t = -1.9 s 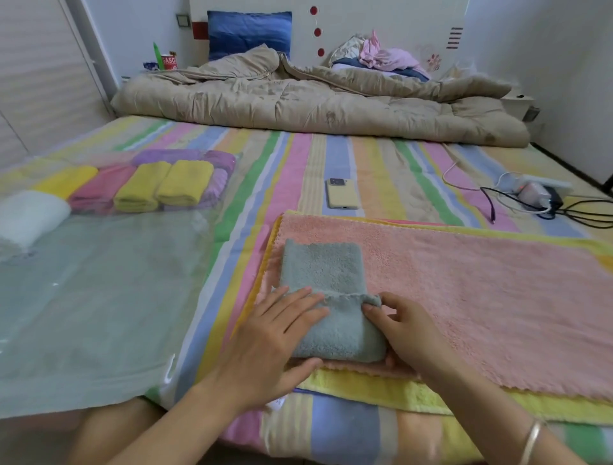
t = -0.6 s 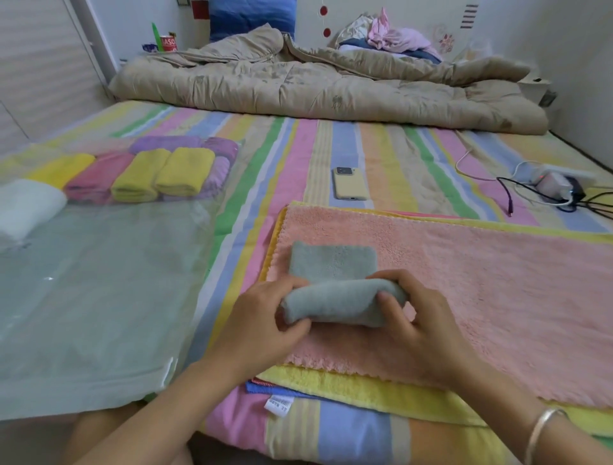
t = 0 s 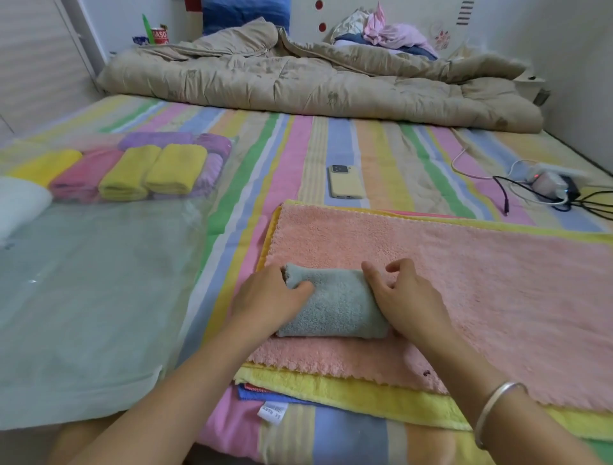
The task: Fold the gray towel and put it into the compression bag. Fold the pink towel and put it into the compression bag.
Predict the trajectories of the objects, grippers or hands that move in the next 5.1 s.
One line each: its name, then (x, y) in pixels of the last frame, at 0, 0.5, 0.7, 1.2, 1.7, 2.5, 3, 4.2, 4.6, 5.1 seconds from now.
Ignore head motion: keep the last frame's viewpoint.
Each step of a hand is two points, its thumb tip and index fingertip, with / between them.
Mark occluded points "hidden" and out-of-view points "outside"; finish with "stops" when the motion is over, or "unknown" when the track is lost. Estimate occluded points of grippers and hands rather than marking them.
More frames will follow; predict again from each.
gray towel: (335, 303) (320, 311) (272, 346) outside outside (9, 278) (57, 225) (59, 211) stops
clear plastic compression bag: (91, 268) (91, 268) (91, 268) (91, 268) (69, 267) (21, 276) (88, 269) (95, 262) stops
left hand: (306, 279)/(286, 283) (351, 303)/(348, 267) (287, 328)/(296, 299) outside outside outside (40, 214)/(30, 217) (74, 265)/(72, 240) (148, 417)/(142, 413) (360, 381)/(356, 358)
right hand: (364, 260)/(386, 269) (339, 285)/(357, 229) (291, 294)/(303, 233) (76, 336)/(93, 329) (84, 414)/(93, 377) outside/(14, 302) (63, 247)/(40, 256) (131, 247)/(137, 215) (262, 309)/(254, 297) (491, 399)/(496, 384)

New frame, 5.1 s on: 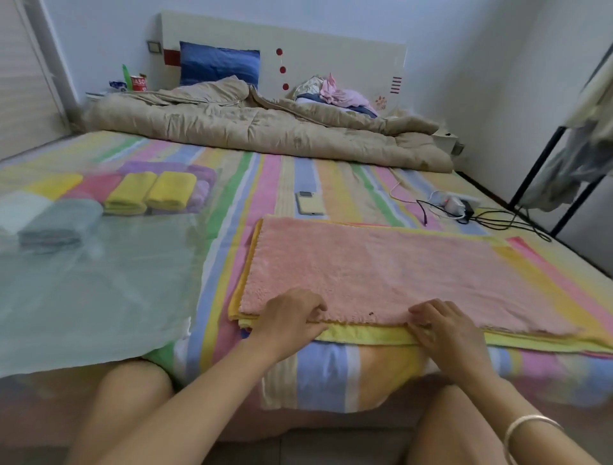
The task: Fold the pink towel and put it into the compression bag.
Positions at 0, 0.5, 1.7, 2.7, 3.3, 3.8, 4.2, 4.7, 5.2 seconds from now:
pink towel: (393, 273) (378, 275) (342, 303) (341, 290) (320, 284) (328, 273) (323, 272) (322, 271) (299, 265)
left hand: (328, 319)/(325, 306) (320, 314)/(319, 316) (333, 259)/(316, 285) (296, 281)/(292, 261) (250, 290)/(263, 268) (322, 289)/(310, 271) (394, 269)/(384, 268) (395, 289)/(388, 291) (285, 271)/(284, 281)
right hand: (412, 331)/(414, 320) (523, 320)/(513, 309) (350, 231)/(341, 230) (308, 200)/(312, 205) (273, 211)/(277, 208) (346, 239)/(351, 224) (372, 234)/(382, 232) (367, 229)/(379, 225) (282, 207)/(297, 199)

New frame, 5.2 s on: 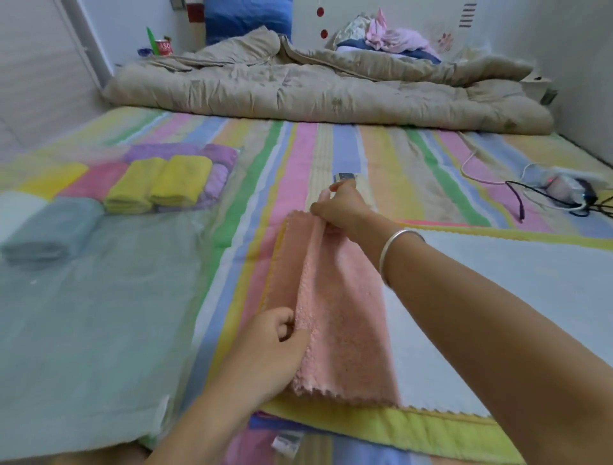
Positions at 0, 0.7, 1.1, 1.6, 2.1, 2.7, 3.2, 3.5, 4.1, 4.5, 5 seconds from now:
pink towel: (333, 307) (312, 304) (317, 301) (318, 301) (332, 347) (341, 330) (339, 276) (337, 273) (316, 341) outside outside
left hand: (310, 325)/(310, 332) (268, 316)/(254, 300) (281, 336)/(310, 310) (330, 396)/(328, 331) (308, 354)/(299, 346) (313, 394)/(333, 342) (319, 239)/(301, 265) (319, 247)/(307, 259) (294, 332)/(266, 252) (191, 445)/(202, 386) outside
right hand: (311, 205)/(333, 190) (301, 249)/(302, 228) (365, 336)/(327, 313) (356, 346)/(334, 325) (384, 361)/(378, 362) (388, 335)/(394, 312) (372, 253)/(377, 253) (369, 245)/(381, 260) (344, 308)/(340, 291) (210, 385)/(208, 325) (79, 458)/(91, 398)

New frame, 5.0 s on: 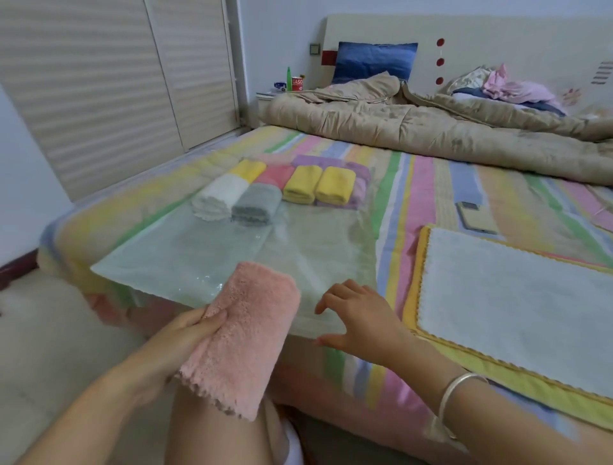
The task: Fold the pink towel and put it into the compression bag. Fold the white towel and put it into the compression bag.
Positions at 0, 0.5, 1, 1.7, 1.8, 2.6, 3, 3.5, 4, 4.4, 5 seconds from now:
pink towel: (242, 337) (261, 339) (263, 271) (304, 210) (305, 203) (298, 206) (307, 193) stops
white towel: (527, 307) (527, 307) (527, 307) (527, 307) (527, 307) (527, 307) (527, 307) (527, 307) (527, 307) (527, 307) (516, 318)
clear plastic compression bag: (268, 238) (269, 234) (270, 233) (270, 261) (270, 260) (270, 252) (285, 236) (288, 223) (306, 221) stops
left hand: (245, 316)/(248, 308) (256, 313)/(270, 331) (250, 249)/(253, 252) (299, 193)/(293, 203) (294, 193)/(291, 195) (311, 224)/(309, 200) (319, 207)/(311, 194) (339, 231)/(321, 217) (480, 305)/(481, 309) (604, 392)/(589, 379) (585, 371)/(575, 381)
right hand: (315, 338)/(316, 307) (340, 269)/(342, 275) (346, 257)/(347, 263) (354, 217)/(348, 213) (354, 217)/(348, 211) (372, 232)/(365, 216) (383, 203)/(376, 194) (384, 225)/(395, 212) (490, 283)/(487, 282) outside outside

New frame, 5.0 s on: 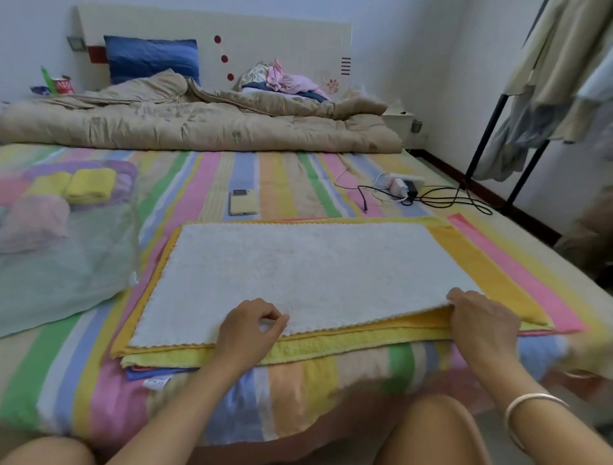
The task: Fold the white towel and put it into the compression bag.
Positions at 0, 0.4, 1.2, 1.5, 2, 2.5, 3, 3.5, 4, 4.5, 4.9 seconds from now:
white towel: (306, 276) (270, 282) (280, 312) (280, 308) (264, 300) (249, 295) (245, 284) (237, 284) (218, 274) (200, 284) (192, 282)
left hand: (286, 315)/(281, 326) (232, 272)/(245, 278) (253, 283)/(234, 296) (246, 286)/(227, 297) (181, 292)/(164, 308) (160, 299)/(141, 296) (246, 306)/(238, 287) (343, 301)/(315, 282) (271, 283)/(273, 253) (147, 308)/(166, 287) (144, 314)/(163, 294)
right hand: (464, 313)/(451, 308) (323, 294)/(298, 298) (250, 225)/(250, 222) (253, 228)/(252, 227) (213, 212)/(213, 211) (199, 226)/(198, 218) (297, 243)/(303, 228) (298, 245)/(311, 224) (276, 217)/(283, 203) (189, 225)/(200, 214) (187, 222)/(184, 216)

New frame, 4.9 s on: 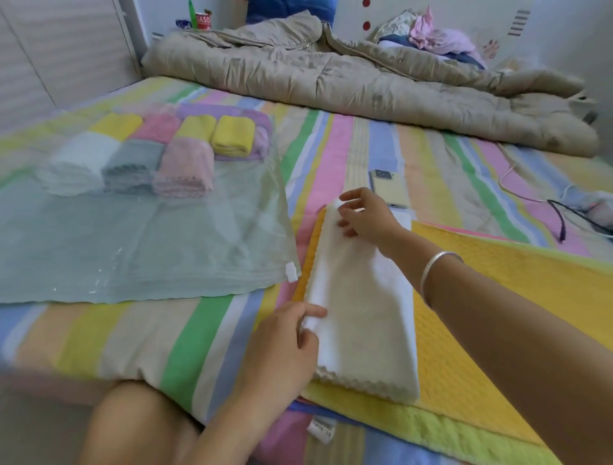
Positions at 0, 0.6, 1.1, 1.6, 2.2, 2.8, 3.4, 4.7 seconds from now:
white towel: (362, 299) (370, 294) (393, 298) (392, 334) (400, 323) (381, 289) (393, 276) (125, 377)
left hand: (306, 324)/(329, 306) (367, 332)/(374, 298) (344, 358)/(370, 318) (370, 330)/(334, 328) (367, 368)/(394, 324) (356, 251)/(326, 266) (388, 232)/(350, 188) (83, 371)/(145, 347)
right hand: (344, 207)/(342, 199) (406, 364)/(379, 325) (433, 340)/(406, 323) (429, 342)/(413, 350) (421, 410)/(411, 329) (411, 271)/(419, 279) (411, 266)/(429, 256) (228, 249)/(225, 250)

